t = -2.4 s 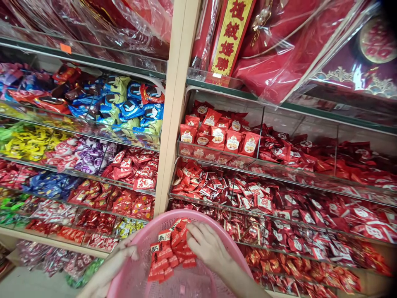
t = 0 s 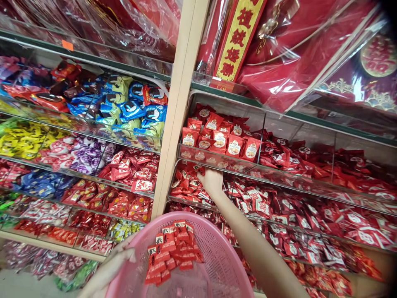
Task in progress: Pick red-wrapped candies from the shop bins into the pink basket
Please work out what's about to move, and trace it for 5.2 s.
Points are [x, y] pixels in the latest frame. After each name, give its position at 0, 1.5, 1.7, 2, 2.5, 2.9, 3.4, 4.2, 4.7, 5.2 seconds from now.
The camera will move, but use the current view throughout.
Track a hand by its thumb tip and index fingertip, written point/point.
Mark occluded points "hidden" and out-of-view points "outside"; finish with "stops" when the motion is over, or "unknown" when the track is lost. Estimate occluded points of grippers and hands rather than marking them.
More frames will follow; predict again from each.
pink plastic basket: hidden [180, 273] [179, 270] [178, 265] [177, 262] [176, 265] [176, 271] [178, 274] [177, 277] [176, 281]
red-wrapped candy: hidden hidden hidden hidden hidden [190, 202] [195, 232] [194, 239] [200, 247] hidden
right hand: [199, 172]/[204, 174] [181, 209]/[189, 215] [196, 179]/[195, 182] [199, 171]/[192, 167] [196, 173]/[194, 175] [194, 206]/[195, 214] [200, 233]/[201, 243] [194, 236]/[199, 243] [202, 241]/[210, 253] unknown

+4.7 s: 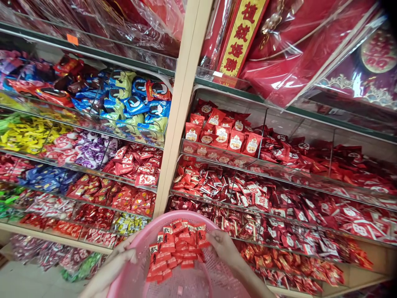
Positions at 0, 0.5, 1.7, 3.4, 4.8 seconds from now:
pink plastic basket: [180, 265] [180, 268] [173, 259] [176, 259] [179, 258]
red-wrapped candy: [202, 237] hidden [198, 245] [198, 245] hidden
red-wrapped candy: hidden hidden [191, 173] [210, 227] [200, 237]
left hand: [136, 260]/[142, 229] [135, 262]/[141, 231] [128, 257]/[140, 228] [138, 253]/[144, 227] [137, 255]/[138, 250]

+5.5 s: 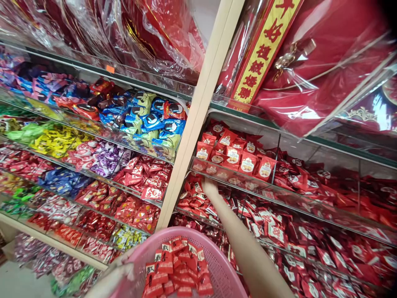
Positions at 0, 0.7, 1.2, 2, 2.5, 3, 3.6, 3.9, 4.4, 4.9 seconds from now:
pink plastic basket: [180, 276] [182, 275] [185, 272] [183, 267] [181, 271] [181, 283] [182, 286] [182, 287] [181, 286] [180, 282]
red-wrapped candy: hidden hidden [199, 188] [194, 189] [194, 190] [205, 188] [210, 262] [206, 263] [206, 264] [204, 256]
left hand: [131, 275]/[144, 244] [135, 268]/[133, 269] [141, 266]/[155, 244] [141, 263]/[153, 228] [139, 265]/[148, 234] [141, 269]/[149, 238] [142, 269]/[154, 237] [141, 269]/[148, 239] [141, 268]/[151, 237] [140, 266]/[151, 238]

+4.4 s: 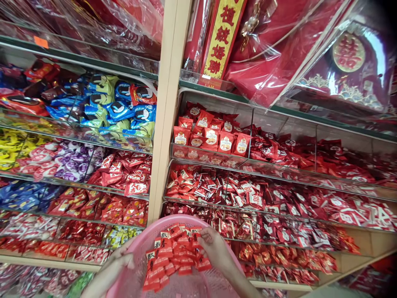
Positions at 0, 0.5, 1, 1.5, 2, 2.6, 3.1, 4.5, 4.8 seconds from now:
pink plastic basket: [177, 267] [176, 264] [173, 256] [175, 255] [177, 256] [178, 259] [177, 266] [176, 278] [176, 276]
red-wrapped candy: hidden hidden [175, 174] [191, 180] [190, 186] [197, 180] [200, 181] [190, 240] [190, 241]
left hand: [134, 264]/[142, 233] [133, 262]/[142, 234] [129, 264]/[138, 232] [133, 261]/[144, 231] [135, 260]/[146, 232] [137, 261]/[146, 230] [133, 263]/[145, 234] [127, 281]/[138, 243] [125, 280]/[138, 241]
right hand: [196, 236]/[199, 237] [197, 219]/[198, 229] [174, 175]/[174, 174] [194, 175]/[194, 179] [186, 183]/[188, 181] [196, 183]/[202, 173] [198, 181]/[203, 177] [191, 235]/[200, 242] [193, 233]/[204, 244]

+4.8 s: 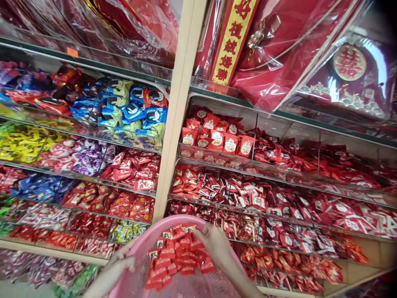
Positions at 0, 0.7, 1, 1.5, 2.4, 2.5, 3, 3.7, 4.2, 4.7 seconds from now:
pink plastic basket: [180, 268] [176, 261] [176, 263] [178, 265] [178, 267] [178, 267] [180, 264] [176, 262] [178, 265] [182, 265]
red-wrapped candy: hidden hidden [189, 175] [191, 199] [186, 229] [186, 229] [187, 222] stops
red-wrapped candy: hidden hidden hidden hidden hidden hidden hidden [180, 187] [185, 183] [175, 251]
left hand: [134, 268]/[144, 234] [130, 264]/[143, 231] [130, 264]/[143, 230] [133, 264]/[145, 231] [134, 266]/[147, 233] [135, 266]/[147, 233] [134, 265]/[145, 232] [132, 264]/[143, 233] [133, 264]/[142, 235] [141, 260]/[152, 234]
right hand: [196, 229]/[207, 240] [190, 176]/[191, 175] [191, 174]/[189, 175] [202, 194]/[203, 195] [188, 215]/[189, 217] [188, 216]/[189, 216] [192, 193]/[198, 204] [179, 187]/[187, 192] [185, 179]/[189, 187] [183, 243]/[187, 255]

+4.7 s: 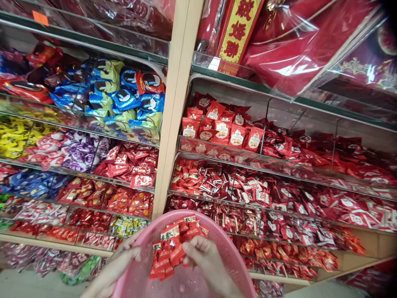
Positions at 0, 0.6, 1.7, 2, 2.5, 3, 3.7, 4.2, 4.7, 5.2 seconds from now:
red-wrapped candy: [176, 251] [170, 247] [163, 250] [167, 251] [165, 247] stops
right hand: [184, 243]/[188, 255] [176, 240]/[179, 251] [162, 249]/[170, 264] [168, 247]/[174, 262] [182, 236]/[182, 240] [202, 192]/[201, 194] [205, 189]/[205, 192] [203, 177]/[201, 179] [197, 180]/[195, 182] [200, 179]/[198, 181]

